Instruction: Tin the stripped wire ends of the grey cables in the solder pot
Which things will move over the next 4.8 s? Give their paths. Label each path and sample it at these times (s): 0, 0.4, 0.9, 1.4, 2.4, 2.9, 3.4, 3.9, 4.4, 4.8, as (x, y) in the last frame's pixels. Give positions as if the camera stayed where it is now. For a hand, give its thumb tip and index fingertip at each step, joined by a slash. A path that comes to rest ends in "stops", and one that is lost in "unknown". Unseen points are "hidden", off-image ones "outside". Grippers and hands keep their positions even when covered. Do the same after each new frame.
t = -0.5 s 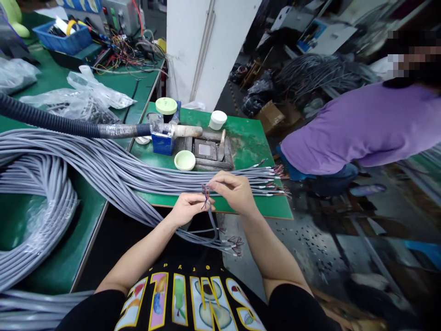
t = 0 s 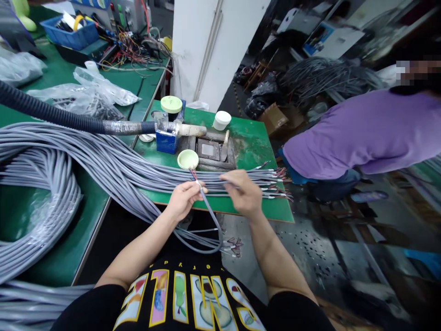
grey cable with stripped wire ends: (210, 210) (247, 176) (228, 159) (222, 161) (244, 147) (256, 155) (227, 228) (227, 242) (226, 242) (239, 253)
left hand: (202, 186)/(205, 185) (212, 240)/(224, 227) (216, 211)/(218, 208) (216, 212)/(218, 210) (217, 212)/(219, 211) (221, 243)/(232, 243) (218, 202)/(224, 207) (224, 209)/(222, 221) (223, 208)/(218, 221) (227, 209)/(229, 221)
right hand: (225, 184)/(218, 180) (220, 164)/(213, 157) (193, 143)/(190, 145) (189, 144)/(187, 146) (222, 134)/(219, 135) (233, 142)/(227, 140) (231, 226)/(223, 219) (224, 226)/(219, 231) (221, 226)/(216, 232) (241, 240)/(236, 248)

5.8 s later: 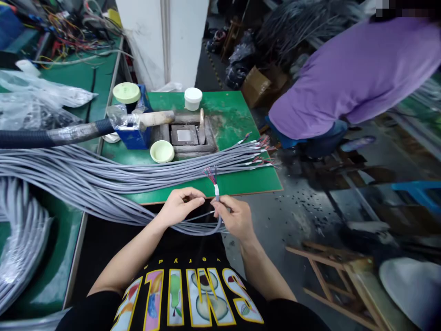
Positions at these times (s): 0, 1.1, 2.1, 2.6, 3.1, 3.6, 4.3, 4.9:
grey cable with stripped wire ends: (219, 221) (207, 222) (189, 207) (177, 175) (194, 182) (198, 180) (208, 161) (210, 161)
left hand: (205, 200)/(205, 201) (202, 199)/(201, 198) (177, 190)/(183, 190) (169, 180)/(181, 173) (186, 187)/(187, 185) stops
right hand: (215, 202)/(212, 207) (203, 194)/(199, 201) (187, 191)/(177, 190) unknown

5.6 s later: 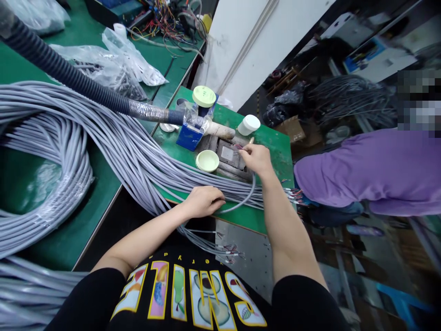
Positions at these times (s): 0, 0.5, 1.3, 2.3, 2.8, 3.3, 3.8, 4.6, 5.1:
grey cable with stripped wire ends: (252, 190) (249, 235) (245, 241) (232, 254) (234, 252) (232, 245) (234, 243) (249, 230) (254, 175)
left hand: (224, 202)/(222, 202) (243, 205)/(239, 193) (243, 215)/(243, 207) (246, 233)/(242, 236) (248, 238)/(236, 234) (239, 218)/(237, 218) (240, 219)/(233, 222) (230, 197)/(230, 187) (233, 221)/(231, 219)
right hand: (240, 151)/(239, 155) (246, 197)/(244, 203) (248, 221)/(247, 204) (273, 211)/(273, 216) (241, 213)/(241, 221) (251, 224)/(248, 218) (241, 208)/(238, 205) (236, 211)/(234, 203) (231, 150)/(226, 150)

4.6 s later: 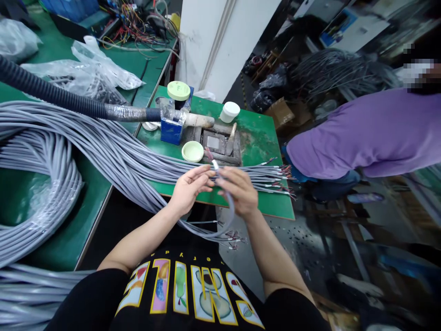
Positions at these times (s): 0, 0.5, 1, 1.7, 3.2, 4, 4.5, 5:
grey cable with stripped wire ends: (231, 204) (232, 155) (216, 159) (240, 140) (232, 222) (230, 231) stops
left hand: (208, 177)/(210, 169) (223, 203)/(222, 202) (221, 204)/(220, 203) (222, 204)/(221, 203) (226, 197)/(227, 192) (235, 200)/(220, 205) (231, 193)/(220, 201) (230, 192)/(219, 201)
right hand: (219, 190)/(214, 182) (207, 136)/(203, 137) (193, 140)/(193, 143) (230, 123)/(227, 127) (233, 223)/(226, 218) (226, 214)/(222, 210) (227, 212)/(220, 215) (225, 212)/(219, 216)

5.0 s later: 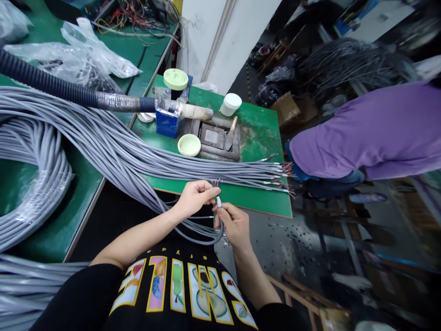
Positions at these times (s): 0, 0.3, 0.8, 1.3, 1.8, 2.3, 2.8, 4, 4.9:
grey cable with stripped wire ends: (222, 228) (222, 229) (222, 231) (230, 180) hidden hidden hidden hidden hidden
grey cable with stripped wire ends: hidden hidden hidden (211, 233) (259, 195) (230, 222) (229, 223) (226, 222) (226, 225)
left hand: (224, 188)/(212, 197) (223, 190)/(212, 197) (227, 195)/(212, 201) (213, 184)/(215, 179) (216, 194)/(217, 192) (227, 190)/(225, 189) (227, 182)/(222, 183) (222, 187)/(219, 187) (229, 204)/(225, 206)
right hand: (218, 208)/(213, 212) (218, 208)/(213, 214) (217, 209)/(212, 214) (228, 237)/(234, 251) (308, 195)/(290, 186) (227, 205)/(219, 211) (226, 207)/(217, 212) (227, 204)/(217, 210) (227, 196)/(215, 188)

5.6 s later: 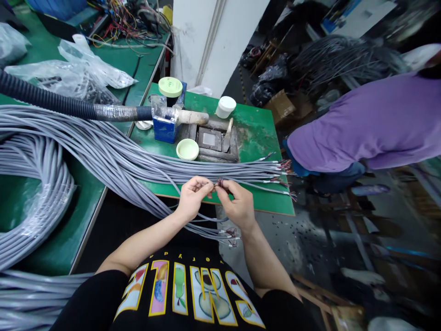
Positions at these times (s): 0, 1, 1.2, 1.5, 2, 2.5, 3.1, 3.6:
grey cable with stripped wire ends: (218, 220) (222, 184) (234, 174) (236, 167) (235, 167) (238, 185) (234, 209) (225, 225)
left hand: (212, 183)/(210, 185) (198, 179)/(201, 179) (198, 178)/(199, 179) (198, 178)/(200, 179) (198, 178)/(200, 178) (200, 177)/(202, 177) (209, 170)/(208, 171) (224, 194)/(230, 197)
right hand: (218, 187)/(214, 189) (192, 147)/(194, 148) (209, 138)/(211, 141) (215, 139)/(215, 141) (215, 139)/(215, 141) (215, 151)/(223, 157) (221, 182)/(216, 170) (222, 204)/(221, 180)

